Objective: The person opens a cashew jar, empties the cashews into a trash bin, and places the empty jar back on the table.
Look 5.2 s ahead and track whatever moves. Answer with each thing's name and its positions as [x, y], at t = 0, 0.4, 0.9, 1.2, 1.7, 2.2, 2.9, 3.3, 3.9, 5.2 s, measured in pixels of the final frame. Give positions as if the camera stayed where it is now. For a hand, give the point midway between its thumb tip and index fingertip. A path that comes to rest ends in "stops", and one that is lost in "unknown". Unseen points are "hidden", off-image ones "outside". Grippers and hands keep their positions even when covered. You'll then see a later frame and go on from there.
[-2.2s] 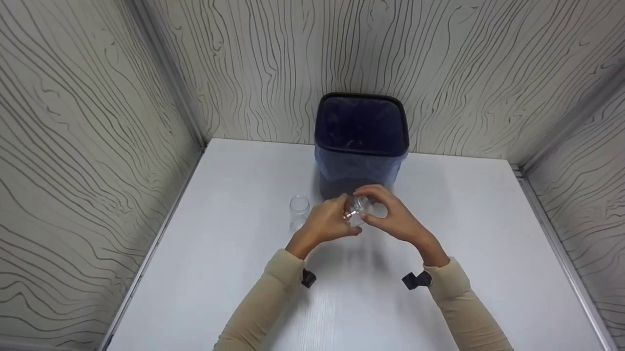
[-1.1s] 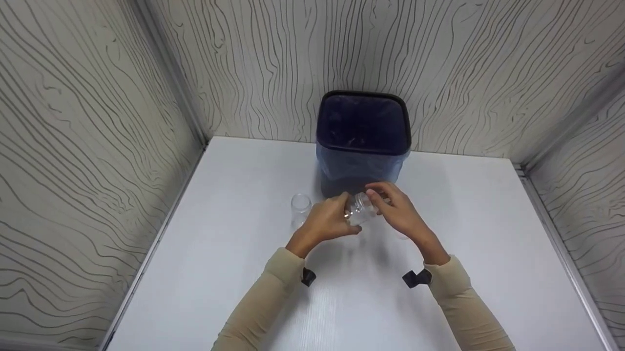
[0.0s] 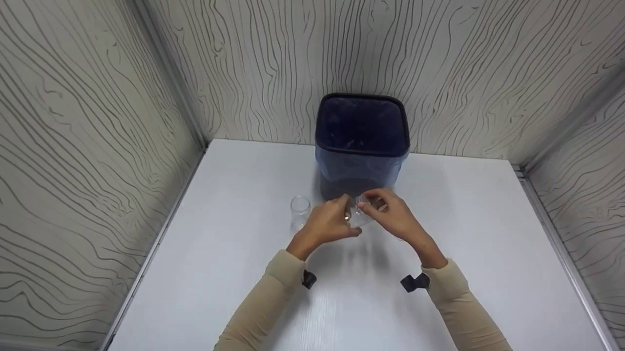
right hand: [369, 209] [369, 210] [369, 210] [369, 210] [368, 211] [367, 213] [373, 216] [372, 215] [375, 213] [384, 210]

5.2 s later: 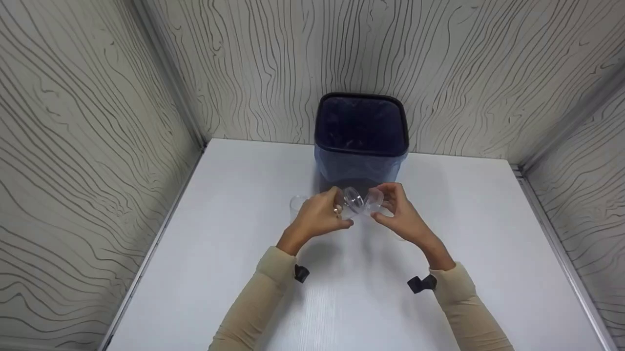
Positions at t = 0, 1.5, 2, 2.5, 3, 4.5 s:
clear plastic cashew jar: [348, 204] [344, 193] [344, 189] [343, 183] [340, 177] [331, 161]
clear round jar lid: [374, 201] [376, 211] [377, 212] [378, 213] [379, 214] [378, 221]
left hand: [355, 222] [352, 212] [351, 206] [350, 200] [347, 194] [338, 180]
right hand: [383, 210] [378, 220] [379, 222] [380, 222] [381, 223] [381, 229]

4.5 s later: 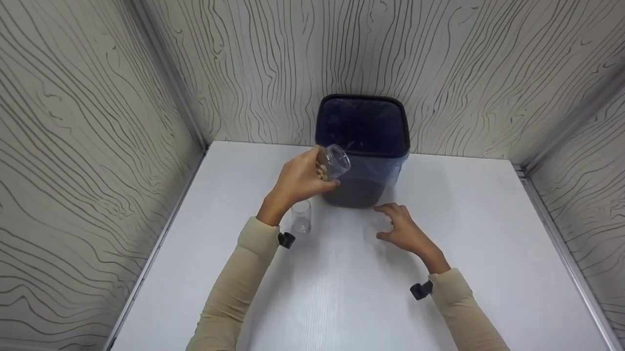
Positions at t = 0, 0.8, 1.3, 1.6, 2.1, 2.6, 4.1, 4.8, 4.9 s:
clear plastic cashew jar: [332, 163] [328, 155] [327, 153] [327, 151] [325, 149] [323, 147] [322, 142] stops
left hand: [339, 182] [336, 173] [335, 172] [334, 170] [332, 169] [332, 167] [329, 162] stops
right hand: [383, 230] [383, 236] [383, 239] [383, 241] [383, 241] [382, 242] [381, 231] [399, 205] [401, 200]

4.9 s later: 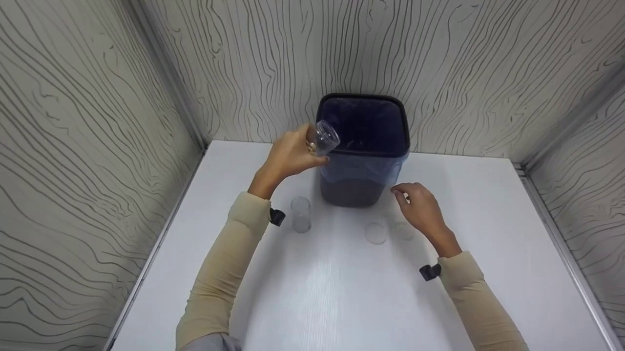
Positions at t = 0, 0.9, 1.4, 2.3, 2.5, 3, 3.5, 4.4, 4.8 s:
clear plastic cashew jar: [321, 139] [320, 136] [323, 132] [327, 129] [329, 129] [331, 130] [331, 129] [330, 126] [328, 124]
left hand: [330, 158] [328, 154] [329, 150] [332, 148] [333, 148] [335, 150] [334, 150] [332, 143] [329, 140]
right hand: [401, 200] [421, 157] [417, 141] [404, 125] unknown

